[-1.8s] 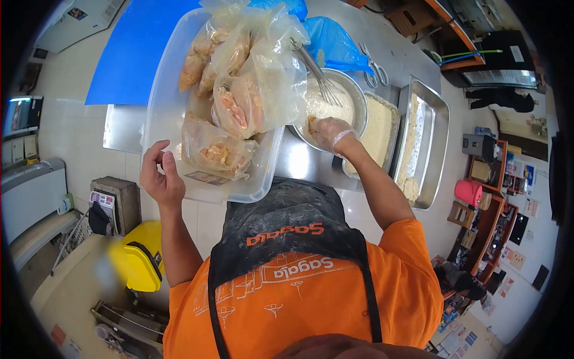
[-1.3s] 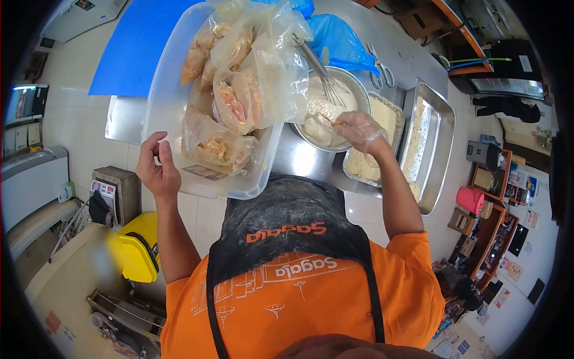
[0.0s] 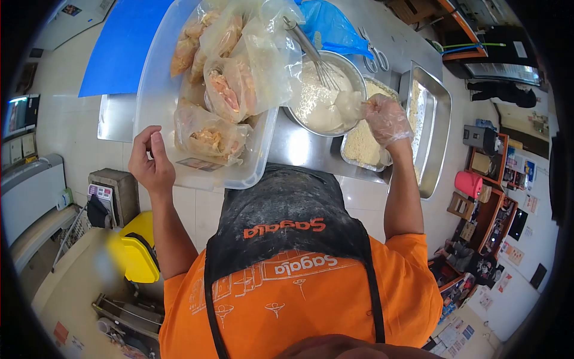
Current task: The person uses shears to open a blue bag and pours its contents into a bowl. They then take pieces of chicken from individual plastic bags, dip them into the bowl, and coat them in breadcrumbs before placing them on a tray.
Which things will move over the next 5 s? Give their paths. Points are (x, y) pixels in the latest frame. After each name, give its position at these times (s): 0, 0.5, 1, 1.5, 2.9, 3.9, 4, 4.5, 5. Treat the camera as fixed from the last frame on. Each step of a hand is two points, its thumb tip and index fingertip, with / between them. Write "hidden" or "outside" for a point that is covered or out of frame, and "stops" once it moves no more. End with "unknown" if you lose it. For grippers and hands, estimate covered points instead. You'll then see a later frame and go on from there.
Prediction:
chicken piece: (348, 106) (355, 105) (382, 111) (375, 120) (375, 120) (375, 120) (375, 120) hidden hidden
right hand: (365, 106)/(371, 110) (373, 104)/(376, 109) (401, 111)/(405, 114) (394, 133)/(396, 129) (369, 140)/(374, 133) (371, 140)/(374, 133) (382, 129)/(381, 126) (378, 92)/(391, 94) (383, 94)/(391, 96)

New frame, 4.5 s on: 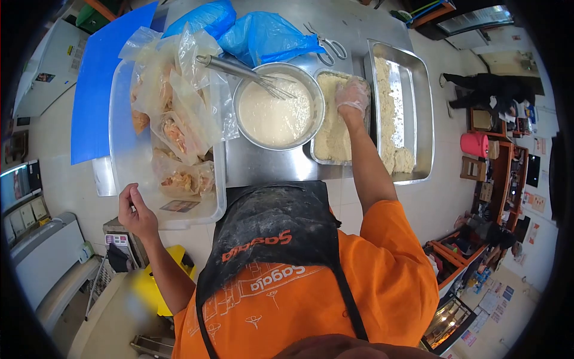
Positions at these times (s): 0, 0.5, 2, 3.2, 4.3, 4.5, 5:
chicken piece: hidden hidden (348, 118) (344, 124) (399, 137) stops
left hand: (131, 189)/(134, 184) (131, 189)/(134, 184) (133, 189)/(135, 184) (136, 194)/(139, 189) (117, 182)/(119, 178) (114, 183)/(117, 182) (115, 186)/(121, 183)
right hand: (338, 85)/(354, 81) (345, 85)/(356, 84) (346, 112)/(351, 106) (348, 126)/(352, 119) (403, 140)/(404, 135) (404, 142)/(404, 136) (422, 120)/(423, 124)

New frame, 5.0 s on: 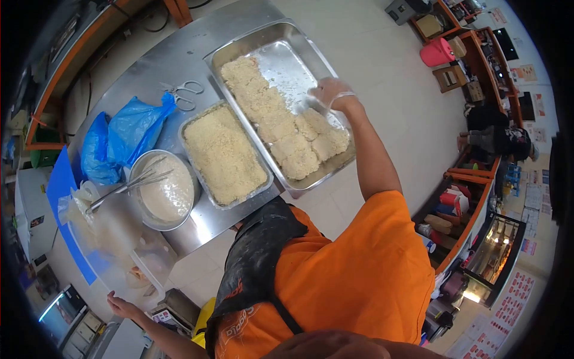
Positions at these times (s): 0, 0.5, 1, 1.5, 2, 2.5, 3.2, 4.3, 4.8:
chicken piece: hidden hidden hidden hidden hidden hidden hidden (107, 259) (107, 273)
clear plastic chicken bag with white label: (139, 275) (139, 275) (139, 275) (139, 275) (135, 274) (133, 270) (137, 283) (125, 291) (125, 292)
left hand: (109, 296)/(112, 291) (111, 311)/(113, 302) (110, 307)/(113, 303) (115, 309)/(115, 306) (115, 308)/(114, 306) (115, 307)/(115, 304) stops
right hand: (311, 92)/(321, 91) (256, 104)/(263, 105) (114, 257)/(112, 251) (119, 257)/(117, 249) (121, 258)/(119, 251) (123, 253)/(122, 245) (143, 292)/(138, 283) (109, 263)/(106, 255) (105, 275)/(100, 265)

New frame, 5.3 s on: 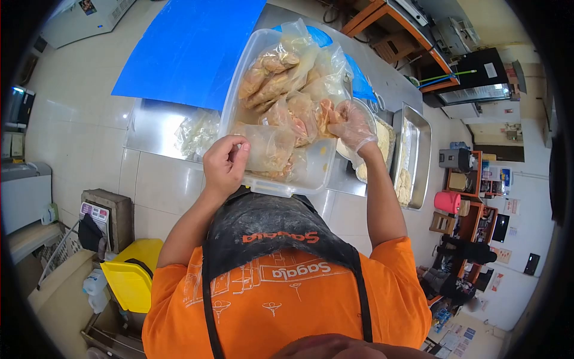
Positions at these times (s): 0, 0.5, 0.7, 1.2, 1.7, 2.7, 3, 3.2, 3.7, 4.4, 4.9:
chicken piece: (327, 118) (318, 111) (313, 117) (325, 118) (330, 121) (342, 133) (350, 133) (354, 136) (367, 135) (345, 138) (341, 142)
left hand: (245, 146)/(244, 145) (243, 144)/(243, 144) (245, 145)/(244, 144) (247, 145)/(245, 145) (249, 144)/(247, 144) (248, 142)/(249, 142) (248, 140)/(250, 142) (248, 140)/(250, 141) (254, 138)/(255, 136) (260, 138)/(259, 136) (262, 140)/(260, 138)
right hand: (333, 124)/(340, 118) (317, 110)/(321, 101) (311, 117)/(313, 110) (331, 116)/(325, 108) (335, 109)/(336, 108) (346, 137)/(345, 130) (363, 130)/(355, 127) (368, 134)/(359, 133) (374, 137)/(373, 139) (346, 139)/(348, 140) (340, 140)/(343, 140)

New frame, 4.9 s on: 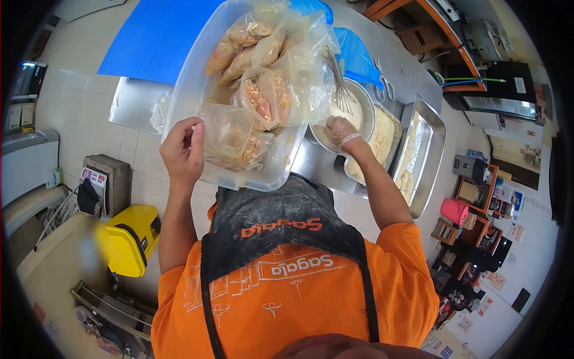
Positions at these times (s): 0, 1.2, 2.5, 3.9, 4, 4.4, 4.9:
chicken piece: (328, 130) (352, 130) (406, 138) hidden hidden hidden hidden
right hand: (327, 127)/(331, 128) (365, 130)/(371, 130) (416, 143)/(418, 143) (378, 136)/(380, 122) (371, 135)/(377, 119) (376, 133)/(379, 122) (377, 134)/(381, 133)

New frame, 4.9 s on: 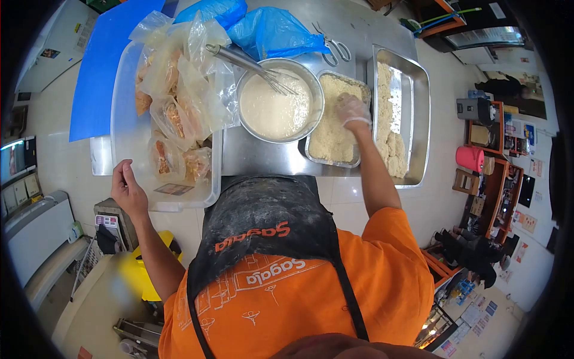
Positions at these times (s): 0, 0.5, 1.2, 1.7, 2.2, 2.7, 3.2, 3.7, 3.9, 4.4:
chicken piece: hidden hidden hidden (339, 139) (345, 124) (403, 127) (401, 124) (398, 126) (405, 127) hidden
left hand: (125, 165)/(128, 160) (123, 168)/(130, 163) (123, 169)/(130, 165) (124, 174)/(131, 169) (128, 179)/(134, 174) (125, 170)/(128, 164) (125, 162)/(125, 159) (127, 161)/(125, 160) (126, 161)/(124, 159) (127, 169)/(128, 166)
right hand: (336, 105)/(342, 102) (336, 89)/(350, 86) (340, 105)/(344, 101) (337, 141)/(341, 125) (352, 124)/(360, 117) (418, 129)/(417, 126) (410, 134)/(411, 130) (414, 125)/(414, 126) (428, 117)/(426, 121) (403, 110)/(402, 101)

